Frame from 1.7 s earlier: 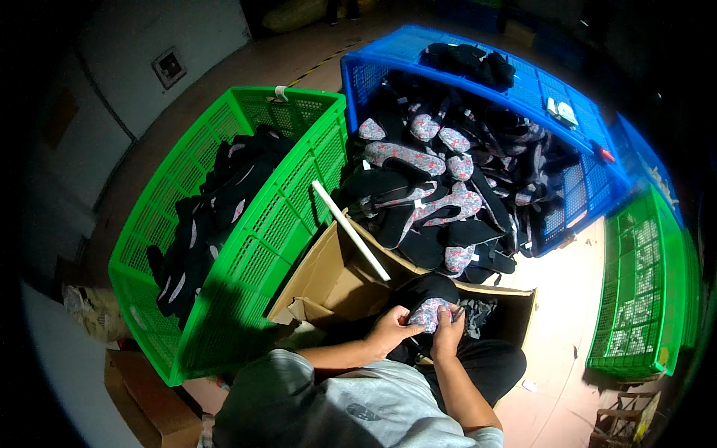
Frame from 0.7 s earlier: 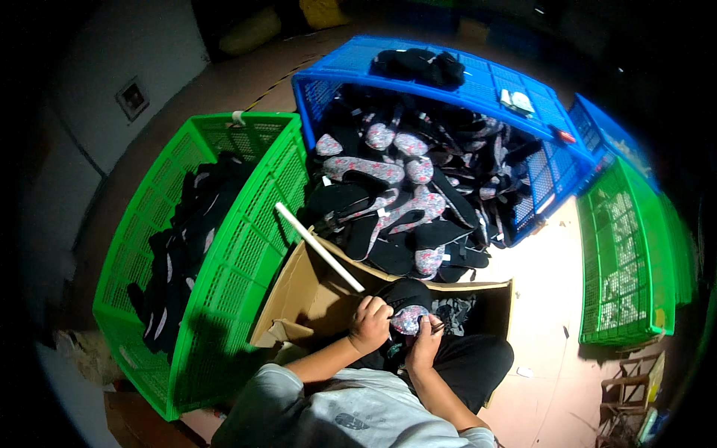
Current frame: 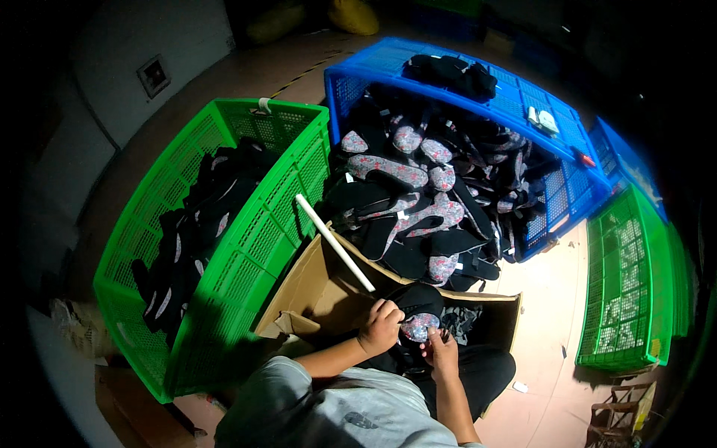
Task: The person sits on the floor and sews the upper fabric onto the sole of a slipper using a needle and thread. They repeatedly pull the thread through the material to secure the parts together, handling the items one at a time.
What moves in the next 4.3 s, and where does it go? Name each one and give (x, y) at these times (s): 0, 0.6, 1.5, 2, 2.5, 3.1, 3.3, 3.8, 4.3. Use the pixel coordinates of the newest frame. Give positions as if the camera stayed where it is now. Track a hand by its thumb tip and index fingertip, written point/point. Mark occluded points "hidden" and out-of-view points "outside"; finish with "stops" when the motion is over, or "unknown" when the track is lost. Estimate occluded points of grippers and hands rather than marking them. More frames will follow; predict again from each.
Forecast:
small dark metal sewing tool: (446, 335) (445, 337) (443, 336) (442, 337) (442, 336) (441, 336) (441, 337) (431, 339) (425, 339)
left hand: (397, 322)/(399, 319) (399, 324)/(401, 320) (395, 325)/(399, 320) (396, 324)/(399, 319) (396, 323)/(399, 319) (396, 323)/(399, 318) (396, 322)/(399, 318) (398, 319)/(404, 314) (417, 313)/(417, 306)
right hand: (432, 329)/(432, 337) (433, 330)/(433, 338) (429, 330)/(429, 338) (429, 330)/(429, 337) (430, 330)/(428, 338) (429, 330)/(427, 338) (429, 330)/(427, 339) (418, 334)/(417, 337) (411, 335)/(411, 338)

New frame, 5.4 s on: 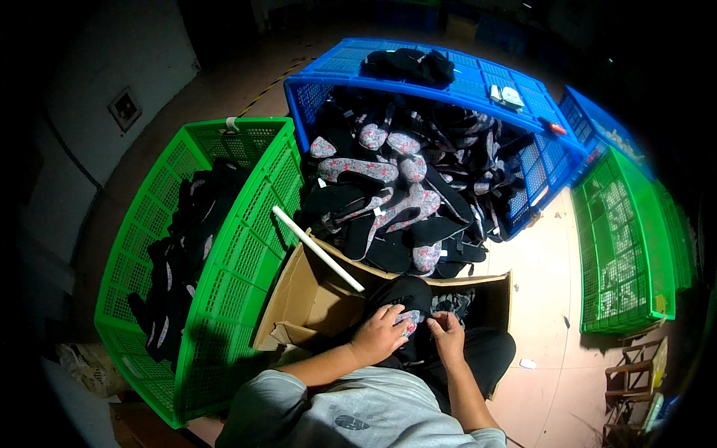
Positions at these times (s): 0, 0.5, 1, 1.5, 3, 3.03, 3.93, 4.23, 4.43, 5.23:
black slipper with floral lining: (406, 327) (404, 325) (397, 319) (393, 296) (384, 331) (385, 330) (386, 324) (392, 331) (396, 333) (407, 326)
small dark metal sewing tool: (439, 318) (425, 315) (418, 310) (407, 304) (411, 332) (411, 332) (438, 332) (431, 333) (426, 334) hidden
left hand: (406, 340)/(410, 322) (399, 335)/(407, 317) (400, 304)/(403, 294) (390, 281)/(388, 280) (379, 290)/(386, 268) (379, 290)/(384, 266) (397, 327)/(393, 278) (409, 338)/(414, 295) (413, 344)/(422, 304) (417, 361)/(425, 297)
right hand: (427, 321)/(431, 316) (416, 319)/(421, 316) (411, 317)/(416, 316) (403, 312)/(406, 308) (397, 341)/(396, 335) (396, 342)/(395, 333) (428, 329)/(418, 331) (424, 329)/(414, 340) (417, 331)/(411, 340) (407, 332)/(404, 329)

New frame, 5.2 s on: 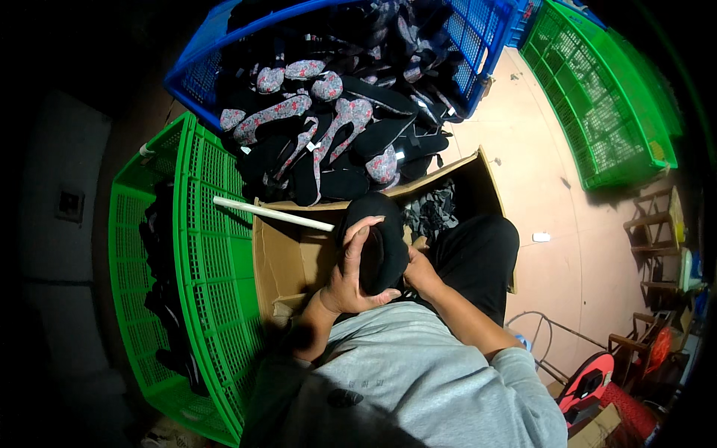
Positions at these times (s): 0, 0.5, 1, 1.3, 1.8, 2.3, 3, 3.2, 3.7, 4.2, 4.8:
black slipper with floral lining: (379, 255) (377, 264) (365, 244) (418, 219) (541, 176) (532, 167) (506, 177) (431, 246) (395, 294) (400, 283) (412, 282)
small dark metal sewing tool: hidden hidden (428, 289) hidden hidden hidden hidden hidden (453, 240) (435, 239) (444, 235)
left hand: (398, 294)/(367, 223) (385, 281)/(352, 238) (357, 258)/(334, 202) (425, 255)/(415, 206) (417, 175)/(415, 156) (414, 165)/(411, 151) (394, 227)/(407, 205) (390, 226)/(394, 220) (396, 276)/(413, 283) (405, 264)/(410, 262) (417, 278)/(418, 261)
right hand: (388, 258)/(386, 254) (389, 273)/(385, 258) (440, 235)/(423, 254) (490, 208)/(479, 207) (529, 203)/(523, 198) (530, 195)/(523, 188) (526, 205)/(517, 196) (494, 216)/(481, 214) (442, 235)/(432, 239) (421, 245)/(419, 230) (428, 236)/(426, 232)

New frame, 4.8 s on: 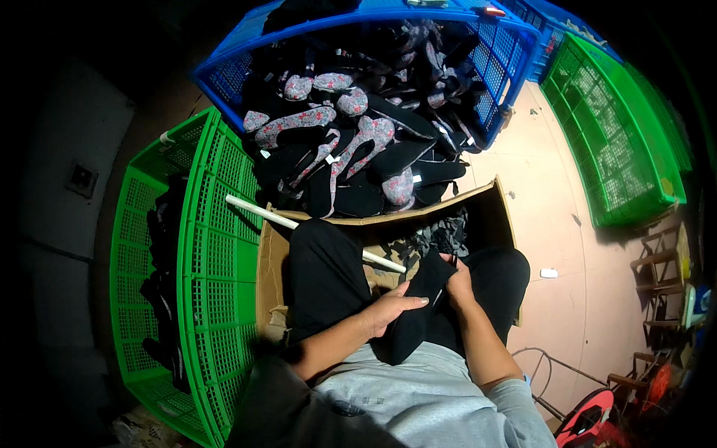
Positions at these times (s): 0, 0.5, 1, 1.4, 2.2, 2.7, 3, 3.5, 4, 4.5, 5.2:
black slipper with floral lining: (417, 306) (424, 298) (428, 284) (405, 279) (405, 271) (403, 271) (405, 270) (406, 273) (406, 276) (412, 274) (416, 271)
small dark metal sewing tool: (454, 261) (464, 258) (469, 256) (459, 253) (470, 256) (468, 255) hidden hidden hidden hidden hidden
left hand: (424, 301)/(426, 284) (413, 301)/(420, 287) (418, 318)/(415, 287) (386, 301)/(391, 282) (363, 267)/(369, 272) (372, 272)/(365, 257) (391, 297)/(362, 244) (400, 293)/(371, 252) (379, 278)/(368, 258) stops
right hand: (437, 261)/(436, 257) (447, 258)/(448, 252) (454, 253)/(456, 246) (440, 264)/(446, 243) (462, 248)/(453, 249) (461, 251)/(453, 252) (453, 253)/(444, 255) (445, 257)/(437, 266) (447, 257)/(439, 260) (457, 256)/(449, 259) (461, 251)/(450, 257)

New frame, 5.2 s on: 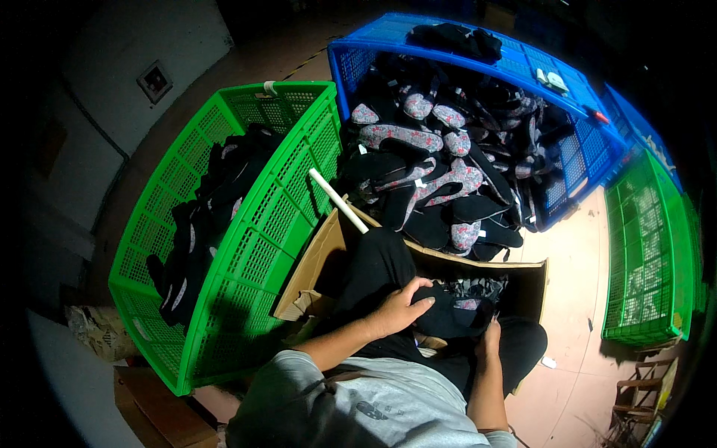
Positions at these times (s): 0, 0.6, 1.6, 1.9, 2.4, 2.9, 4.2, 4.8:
inside-out floral slipper with black sole: (401, 139) (401, 139) (401, 139) (401, 139) (401, 139) (401, 139) (392, 327) (373, 332)
small dark metal sewing tool: hidden hidden (484, 314) (478, 317) (473, 314) (473, 312) (452, 333) (439, 325)
left hand: (430, 301)/(428, 287) (438, 304)/(439, 288) (346, 221)/(330, 202) (373, 221)/(359, 203) (405, 208)/(409, 197) (399, 156)/(403, 142) (373, 320)/(389, 315) (400, 322)/(415, 304)
right hand: (493, 311)/(480, 313) (505, 312)/(492, 309) (496, 308)/(486, 309) (489, 310)/(480, 309) (483, 310)/(477, 309) (482, 310)/(478, 309) (457, 329)/(438, 319) (425, 326)/(429, 314)

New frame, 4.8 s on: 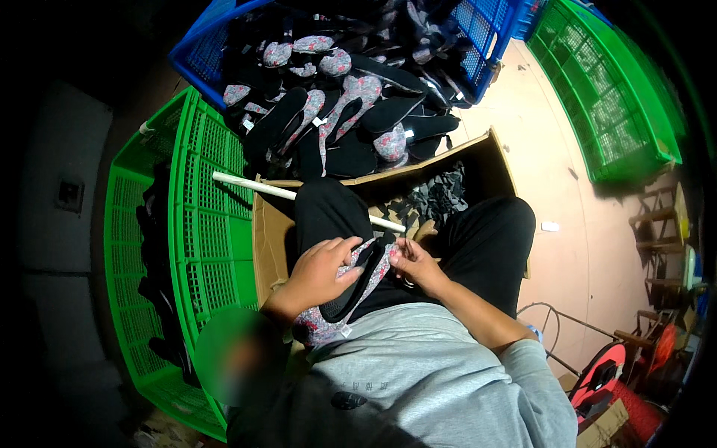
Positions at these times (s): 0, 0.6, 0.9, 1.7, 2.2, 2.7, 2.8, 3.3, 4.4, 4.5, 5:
left hand: (356, 271)/(361, 245) (388, 248)/(386, 243) (397, 233)/(389, 241) (402, 234)/(402, 237) (404, 235)/(405, 237) (405, 235)/(406, 236) (404, 234)/(406, 236) (405, 234)/(406, 236) (382, 248)/(382, 237) (383, 254)/(382, 239) (378, 256)/(385, 241)
right hand: (391, 258)/(391, 242) (391, 260)/(390, 243) (399, 259)/(395, 255) (407, 250)/(408, 258) (405, 247)/(408, 258) (405, 248)/(408, 256) (405, 247)/(408, 257) (406, 246)/(409, 255) (417, 243)/(416, 251) (417, 243)/(415, 251) (391, 259)/(401, 247)

